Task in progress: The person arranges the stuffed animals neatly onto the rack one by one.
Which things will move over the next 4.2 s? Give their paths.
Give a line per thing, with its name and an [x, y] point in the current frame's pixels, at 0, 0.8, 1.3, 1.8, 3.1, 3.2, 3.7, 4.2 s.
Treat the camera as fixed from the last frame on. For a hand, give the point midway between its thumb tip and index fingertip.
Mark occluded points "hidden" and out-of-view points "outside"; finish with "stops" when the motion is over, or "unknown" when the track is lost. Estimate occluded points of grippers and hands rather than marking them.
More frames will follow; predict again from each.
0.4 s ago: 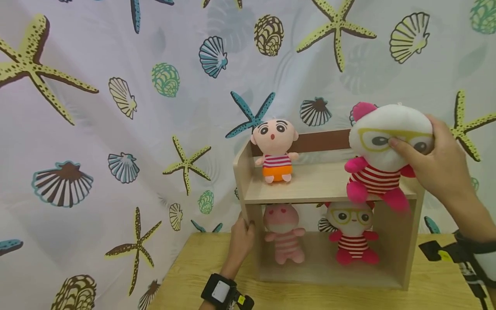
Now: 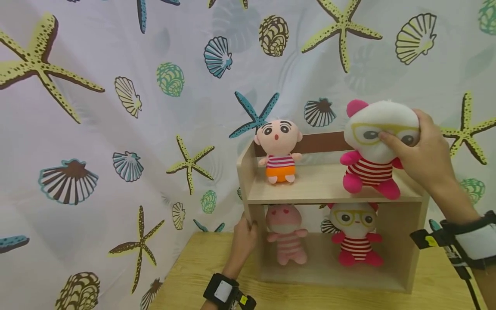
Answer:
pink and white plush panda with yellow glasses: [377, 150] [364, 146] stops
right hand: [389, 125] [368, 122] [365, 119] [368, 120] [371, 123] [371, 124] [379, 127] [383, 137]

